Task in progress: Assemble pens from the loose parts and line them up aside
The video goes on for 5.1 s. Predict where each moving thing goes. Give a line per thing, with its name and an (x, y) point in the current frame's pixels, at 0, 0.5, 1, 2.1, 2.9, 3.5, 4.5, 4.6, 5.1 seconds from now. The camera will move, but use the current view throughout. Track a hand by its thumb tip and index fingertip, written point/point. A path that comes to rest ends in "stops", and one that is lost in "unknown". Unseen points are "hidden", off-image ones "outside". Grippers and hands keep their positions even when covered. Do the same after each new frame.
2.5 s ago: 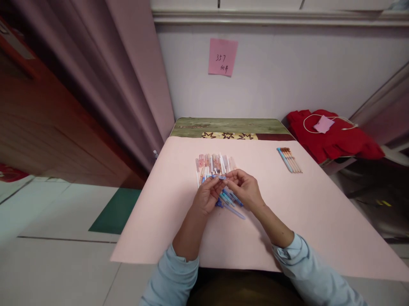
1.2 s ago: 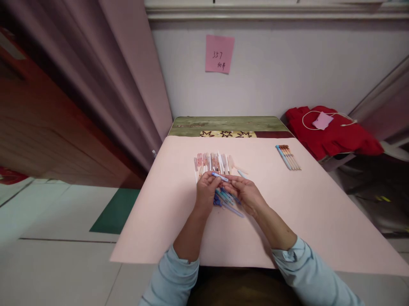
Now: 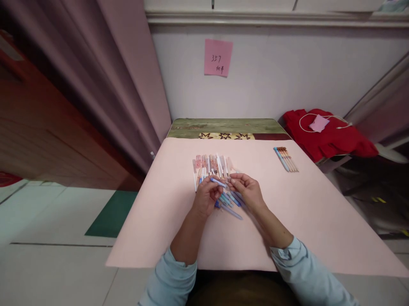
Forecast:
blue pen grip section: (217, 183) (218, 183) (217, 182) (217, 181) (217, 179) (218, 180) (228, 179) (225, 182) (230, 181)
right hand: (231, 180)/(230, 177) (230, 185)/(228, 183) (233, 182)/(231, 178) (227, 182)/(228, 184) (234, 182)/(233, 182) (230, 184)/(227, 185) (234, 183)/(234, 181) (234, 183)/(234, 184) (237, 179)/(239, 181)

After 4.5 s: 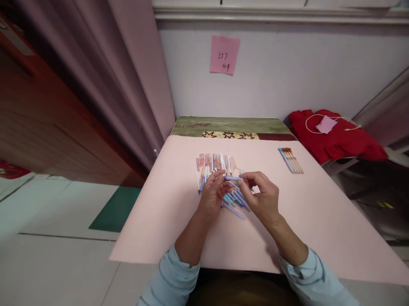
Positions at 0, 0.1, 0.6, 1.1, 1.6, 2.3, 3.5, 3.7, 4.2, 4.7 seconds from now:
blue pen grip section: (232, 178) (228, 181) (234, 180) (237, 181) (238, 180) (237, 183) (219, 176) (213, 173) (202, 172) (207, 173)
left hand: (224, 177)/(225, 173) (221, 175)/(226, 174) (229, 182)/(229, 179) (231, 183)/(233, 181) (234, 186)/(234, 182) (239, 189)/(237, 181) (213, 171)/(214, 174) (208, 171)/(210, 173) (197, 171)/(200, 172) (203, 172)/(206, 173)
right hand: (238, 183)/(239, 181) (238, 183)/(239, 183) (242, 179)/(243, 181) (237, 183)/(239, 180) (243, 176)/(244, 172) (239, 181)/(239, 179) (247, 178)/(250, 175) (243, 180)/(243, 178) (238, 183)/(236, 183) (233, 184)/(233, 186)

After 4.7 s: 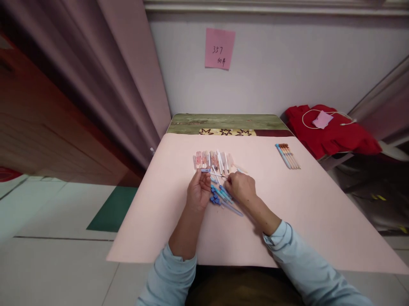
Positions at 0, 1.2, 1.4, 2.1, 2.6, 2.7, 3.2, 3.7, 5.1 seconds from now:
blue pen grip section: (204, 171) (208, 172) (211, 173) (211, 173) (212, 174) (213, 173) (218, 176) (221, 179) (205, 171)
left hand: (200, 169)/(203, 171) (203, 172)/(206, 172) (206, 171)/(209, 172) (207, 171)/(210, 170) (207, 171)/(211, 171) (208, 171)/(212, 171) (214, 171)/(217, 173) (219, 173)/(221, 178) (201, 170)/(204, 169)
right hand: (230, 181)/(231, 184) (241, 172)/(243, 178) (239, 183)/(238, 185) (235, 180)/(235, 182) (232, 178)/(232, 180) (232, 176)/(232, 179) (228, 181)/(227, 180) (223, 185)/(229, 180) (258, 189)/(257, 192)

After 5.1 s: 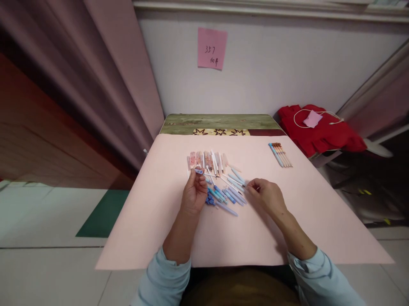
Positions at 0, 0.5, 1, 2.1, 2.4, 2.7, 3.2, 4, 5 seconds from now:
blue pen grip section: (198, 172) (199, 172) (204, 173) (199, 171) (200, 172) (202, 171) (215, 176) (221, 174) (207, 171)
white ink refill: (233, 185) (233, 185) (229, 183) (255, 167) (253, 163) (246, 166) (242, 167) (233, 178) (220, 174)
left hand: (194, 171)/(197, 170) (196, 173)/(199, 170) (200, 173)/(204, 172) (196, 173)/(199, 170) (197, 172)/(200, 169) (200, 172)/(205, 170) (217, 177)/(219, 175) (225, 175)/(227, 174) (209, 171)/(210, 170)
right hand: (251, 188)/(250, 191) (248, 200)/(251, 205) (240, 188)/(240, 193) (258, 177)/(257, 178) (255, 175)/(253, 172) (251, 177)/(249, 179) (245, 177)/(246, 182) (238, 187)/(244, 195) (246, 192)/(247, 192)

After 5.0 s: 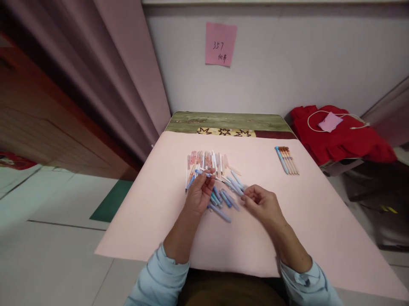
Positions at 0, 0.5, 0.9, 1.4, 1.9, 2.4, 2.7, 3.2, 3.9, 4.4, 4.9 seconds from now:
blue pen grip section: (204, 173) (205, 174) (207, 175) (213, 179) (210, 177) (215, 179) (216, 179) (214, 179) (215, 179) stops
left hand: (206, 173)/(207, 172) (205, 173)/(207, 172) (209, 175)/(211, 174) (217, 180)/(220, 179) (214, 178)/(217, 177) (221, 182)/(222, 179) (222, 183)/(224, 180) (222, 183)/(223, 181) (223, 183)/(224, 181) (224, 184)/(225, 181) (225, 185)/(225, 183)
right hand: (242, 198)/(243, 198) (241, 198)/(239, 195) (238, 198)/(236, 195) (238, 196)/(238, 194) (244, 194)/(244, 190) (242, 195)/(245, 190) (242, 195)/(245, 192) (239, 197)/(243, 187) (239, 196)/(242, 193) (239, 197)/(241, 195) (240, 197)/(243, 197)

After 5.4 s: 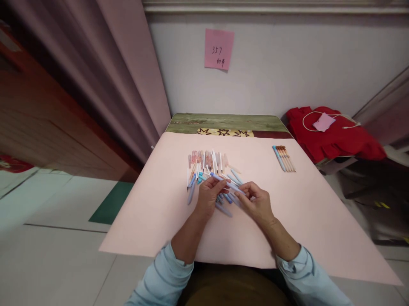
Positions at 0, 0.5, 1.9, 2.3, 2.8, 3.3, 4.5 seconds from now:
left hand: (226, 181)/(227, 181) (225, 181)/(226, 181) (220, 178)/(222, 181) (218, 178)/(223, 179) (222, 179)/(222, 181) (223, 179)/(223, 177) (216, 176)/(216, 173)

